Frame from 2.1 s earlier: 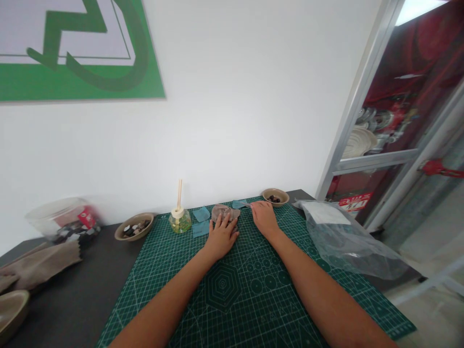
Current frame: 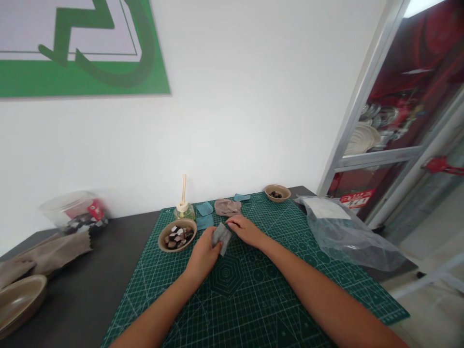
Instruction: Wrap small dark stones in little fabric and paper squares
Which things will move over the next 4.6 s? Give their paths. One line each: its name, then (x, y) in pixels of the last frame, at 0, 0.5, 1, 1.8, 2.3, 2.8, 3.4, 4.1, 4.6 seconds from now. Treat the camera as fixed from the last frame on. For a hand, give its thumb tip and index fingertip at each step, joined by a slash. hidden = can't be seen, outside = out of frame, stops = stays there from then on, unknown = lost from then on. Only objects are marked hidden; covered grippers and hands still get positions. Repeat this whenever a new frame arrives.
grey paper square: (222, 237) hidden hidden (235, 251) (235, 243) (237, 243) (237, 243) (235, 244) (225, 240)
small dark stone: hidden hidden hidden (248, 217) (240, 233) (242, 235) (244, 232) (244, 226) (244, 218)
left hand: (216, 241)/(221, 232) (219, 260)/(232, 253) (230, 263)/(237, 249) (220, 246)/(226, 233) (227, 248)/(233, 237) (238, 269)/(237, 245) (238, 269)/(237, 246) (232, 252)/(236, 235) (226, 241)/(226, 239)
right hand: (230, 224)/(226, 226) (187, 225)/(185, 228) (174, 228)/(176, 225) (247, 216)/(243, 215) (241, 238)/(236, 235) (241, 237)/(235, 237) (244, 236)/(237, 235) (244, 231)/(240, 224) (244, 221)/(243, 216)

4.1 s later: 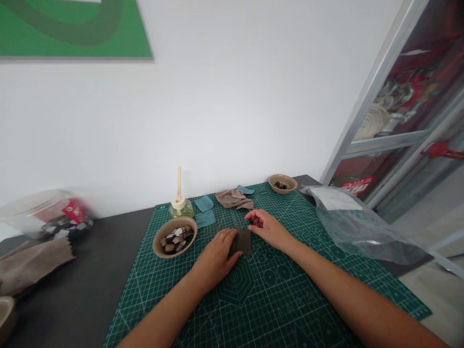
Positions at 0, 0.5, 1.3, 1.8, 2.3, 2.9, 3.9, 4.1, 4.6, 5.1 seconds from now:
grey paper square: (241, 242) (229, 239) (243, 241) (241, 240) stops
small dark stone: (250, 222) (250, 215) (243, 229) (245, 231) (249, 231) (248, 229) (250, 229) (245, 233) (251, 228) (246, 235)
left hand: (238, 252)/(241, 233) (231, 240)/(231, 237) (247, 262)/(247, 240) (250, 275)/(246, 248) (248, 272)/(245, 246) stops
right hand: (250, 228)/(245, 220) (250, 218)/(249, 212) (245, 233)/(240, 228) (247, 234)/(243, 231) (249, 237)/(244, 233) (248, 233)/(243, 230) (247, 232)/(244, 231) (247, 234)/(243, 233) (248, 231)/(245, 229) (245, 236)/(243, 234)

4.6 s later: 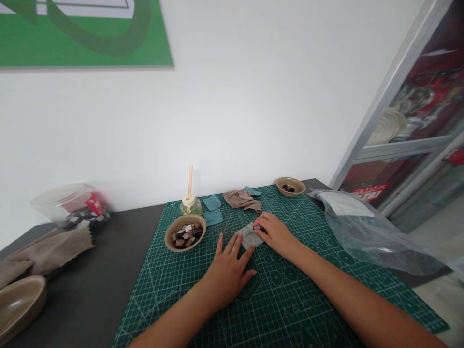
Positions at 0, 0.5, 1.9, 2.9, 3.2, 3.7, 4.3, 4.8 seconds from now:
left hand: (255, 271)/(254, 247) (253, 272)/(255, 245) (254, 271)/(254, 248) (248, 268)/(254, 247) (246, 266)/(253, 247) (244, 264)/(253, 248) unknown

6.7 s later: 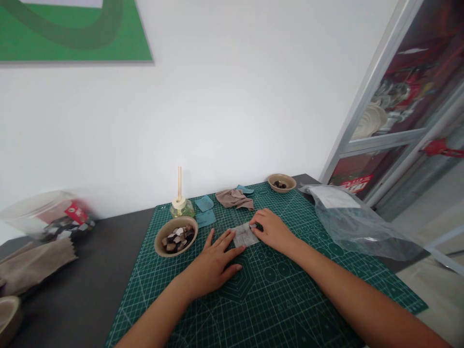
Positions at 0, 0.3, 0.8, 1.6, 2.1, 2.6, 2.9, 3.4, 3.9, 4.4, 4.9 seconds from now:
small dark stone: (257, 226) (256, 230) (251, 233) (243, 230) (242, 230) (250, 228) stops
right hand: (252, 228)/(249, 228) (251, 232)/(247, 232) (249, 235)/(245, 235) (242, 232)/(239, 232) (242, 230)/(238, 230) (247, 231)/(244, 232) (247, 232)/(244, 233) (249, 232)/(244, 231) (248, 233)/(245, 236) stops

